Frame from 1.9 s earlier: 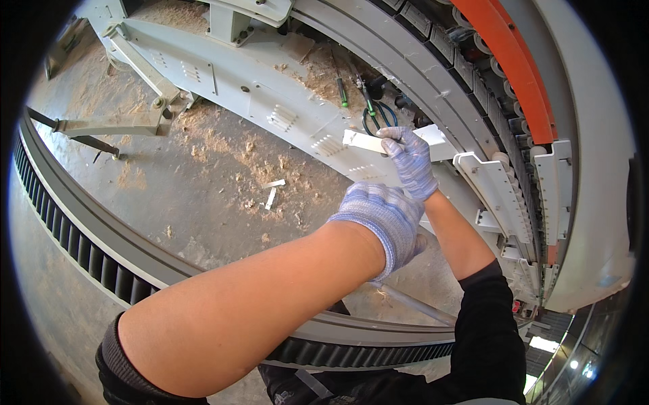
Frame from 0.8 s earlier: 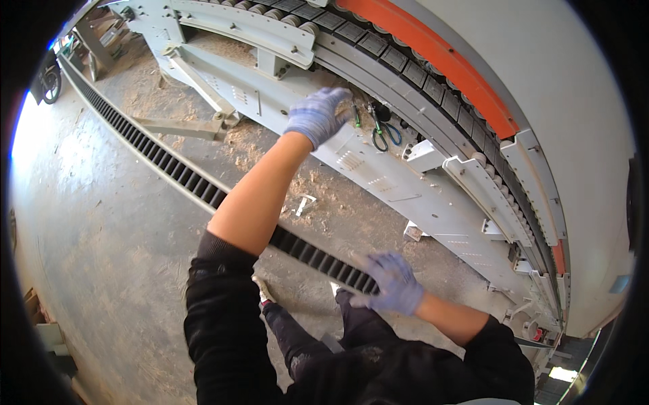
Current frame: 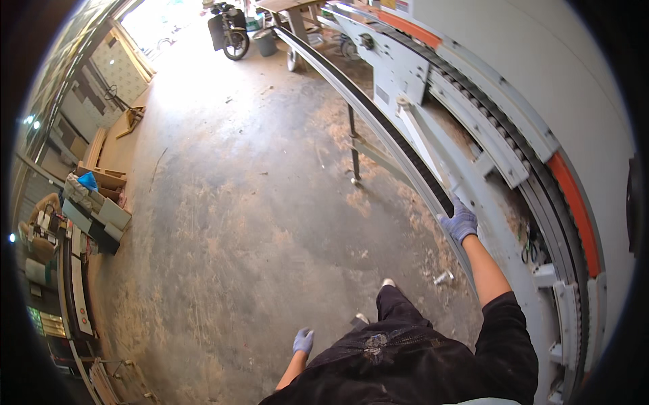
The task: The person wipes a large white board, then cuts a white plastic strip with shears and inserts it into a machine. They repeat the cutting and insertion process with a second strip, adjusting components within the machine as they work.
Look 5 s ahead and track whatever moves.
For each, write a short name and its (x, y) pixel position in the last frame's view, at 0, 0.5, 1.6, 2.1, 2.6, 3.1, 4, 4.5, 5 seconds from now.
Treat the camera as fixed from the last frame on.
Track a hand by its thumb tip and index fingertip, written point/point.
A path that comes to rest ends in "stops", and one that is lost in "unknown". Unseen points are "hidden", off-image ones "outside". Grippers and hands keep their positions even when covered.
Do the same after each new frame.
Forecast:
left hand: (313, 331)/(307, 328) (299, 216)/(296, 217) (258, 100)/(257, 104) (253, 103)/(253, 108) (250, 47)/(249, 48) (281, 3)/(279, 1) outside outside outside
right hand: (441, 218)/(454, 195) (373, 124)/(381, 100) (302, 54)/(313, 48) (285, 35)/(291, 30) (297, 23)/(301, 19) (314, 2)/outside (316, 0)/outside (317, 1)/outside (322, 2)/(325, 0)

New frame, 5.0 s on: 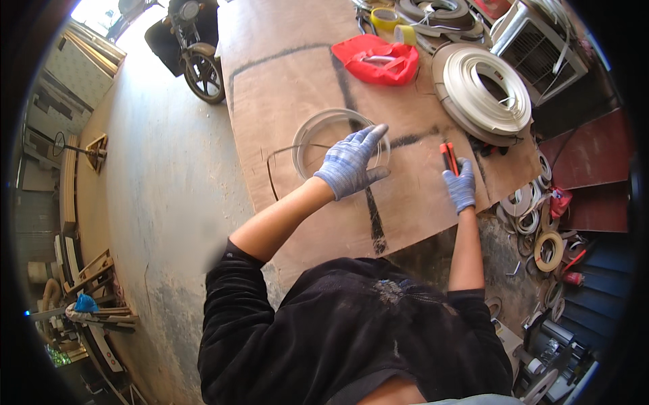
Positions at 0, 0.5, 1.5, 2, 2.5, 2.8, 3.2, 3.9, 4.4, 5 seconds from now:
orange and black utility knife: (449, 160) (377, 210) (424, 161) (431, 164) (446, 171) (378, 206) (369, 205) (414, 175) (386, 193) (372, 195)
small coil of white edge banding: (340, 148) (335, 185) (387, 145) (387, 143) (396, 142) (392, 137) (391, 135) (389, 130) (372, 130) (364, 133)
thin dark strip: (279, 152) (304, 203) (356, 91) stops
left hand: (384, 169)/(385, 128) (287, 206)/(278, 194) (352, 186)/(354, 168) (364, 170)/(367, 151) (371, 182)/(362, 177) (341, 191)/(335, 192) (342, 190)/(336, 192) (356, 196)/(361, 194) (375, 209)/(381, 203) (352, 197)/(341, 190)
right hand: (446, 169)/(456, 159) (377, 232)/(370, 206) (419, 175)/(421, 161) (421, 177)/(427, 174) (429, 182)/(438, 166) (387, 217)/(385, 195) (380, 222)/(376, 199) (397, 172)/(402, 171) (376, 187)/(374, 184) (359, 209)/(367, 200)

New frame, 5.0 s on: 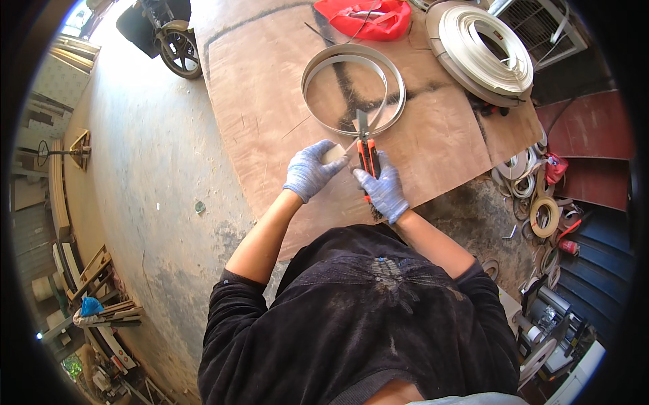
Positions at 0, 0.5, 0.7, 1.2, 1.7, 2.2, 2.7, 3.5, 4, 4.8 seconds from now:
orange and black utility knife: (367, 157) (365, 163) (365, 165) (404, 152) (375, 146) (411, 133) (359, 160) (354, 164) (380, 177) (460, 94)
small coil of white edge banding: (354, 90) (349, 91) (348, 90) (347, 89) (325, 103) (367, 94) (350, 111) (337, 103) (315, 98) (288, 129)
bunch of cut white strips: (333, 153) (317, 178) (321, 170) (328, 161) (356, 164) (312, 131) (327, 150) (312, 148) (305, 144) (323, 163)
left hand: (345, 160)/(332, 153) (329, 159)/(318, 153) (330, 159)/(317, 151) (341, 168)/(336, 164) (364, 174)/(366, 166) (324, 125)/(324, 126) (339, 154)/(331, 149) (318, 148)/(312, 148) (310, 143)/(309, 147) (334, 161)/(339, 157)
right hand: (353, 172)/(361, 162) (370, 172)/(373, 164) (371, 176)/(375, 167) (385, 159)/(388, 147) (366, 141)/(355, 143) (386, 137)/(389, 138) (348, 164)/(343, 158) (357, 174)/(359, 163) (381, 182)/(381, 168) (340, 142)/(329, 144)

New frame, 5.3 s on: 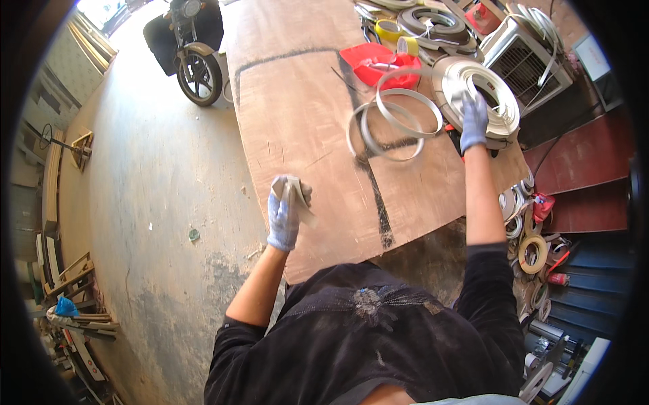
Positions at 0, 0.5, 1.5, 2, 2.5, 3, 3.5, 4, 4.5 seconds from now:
small coil of white edge banding: (398, 116) (419, 141) hidden hidden hidden hidden hidden hidden hidden
bunch of cut white strips: (295, 199) (282, 245) outside outside outside outside outside outside outside
left hand: (290, 184)/(298, 184) (277, 228)/(302, 217) outside outside outside outside outside outside outside
right hand: (465, 90)/(470, 87) (279, 259)/(286, 248) outside outside outside outside outside outside outside

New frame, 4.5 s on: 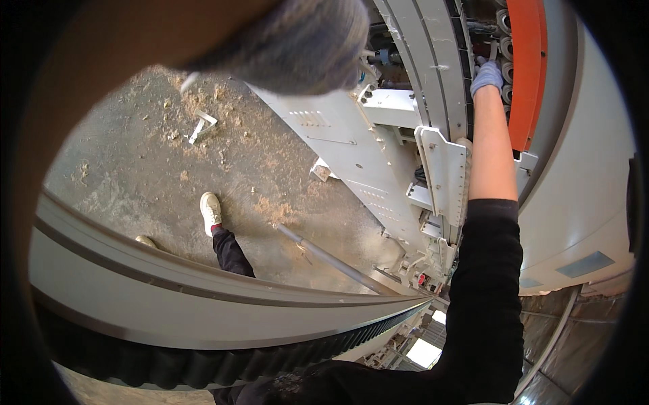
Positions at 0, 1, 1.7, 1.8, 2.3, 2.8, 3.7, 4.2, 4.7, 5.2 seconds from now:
bunch of cut white strips: (190, 81) hidden hidden hidden outside outside outside outside outside outside
single cut white strip: (493, 51) (491, 46) (495, 55) (496, 51) (495, 50) (492, 47) (482, 46) stops
left hand: (345, 93)/(296, 81) (321, 66)/(274, 61) (318, 43)/(272, 41) (318, 39)/(271, 38) (315, 24)/(266, 27) (311, 11)/(263, 16) outside outside outside outside
right hand: (486, 55)/(481, 52) (485, 46)/(488, 40) (493, 60)/(490, 58) (496, 59)/(490, 57) (484, 50)/(483, 47) (484, 51)/(488, 38) (484, 50)/(484, 45) (482, 51)/(474, 48) stops

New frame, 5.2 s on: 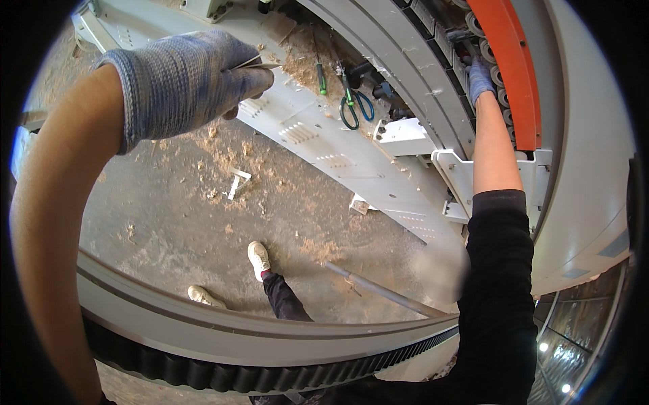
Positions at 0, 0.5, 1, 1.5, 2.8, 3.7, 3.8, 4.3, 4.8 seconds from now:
bunch of cut white strips: (257, 64) (245, 67) (235, 74) (236, 76) (240, 77) (238, 72) (240, 71) (238, 79) (222, 66)
single cut white strip: (472, 52) hidden hidden hidden hidden hidden hidden (445, 44) (452, 60)
left hand: (268, 78)/(240, 93) (258, 75)/(233, 91) (251, 79)/(226, 97) (252, 84)/(228, 100) (260, 84)/(232, 101) (251, 80)/(226, 98) (254, 80)/(229, 97) (252, 86)/(228, 103) (237, 72)/(218, 90)

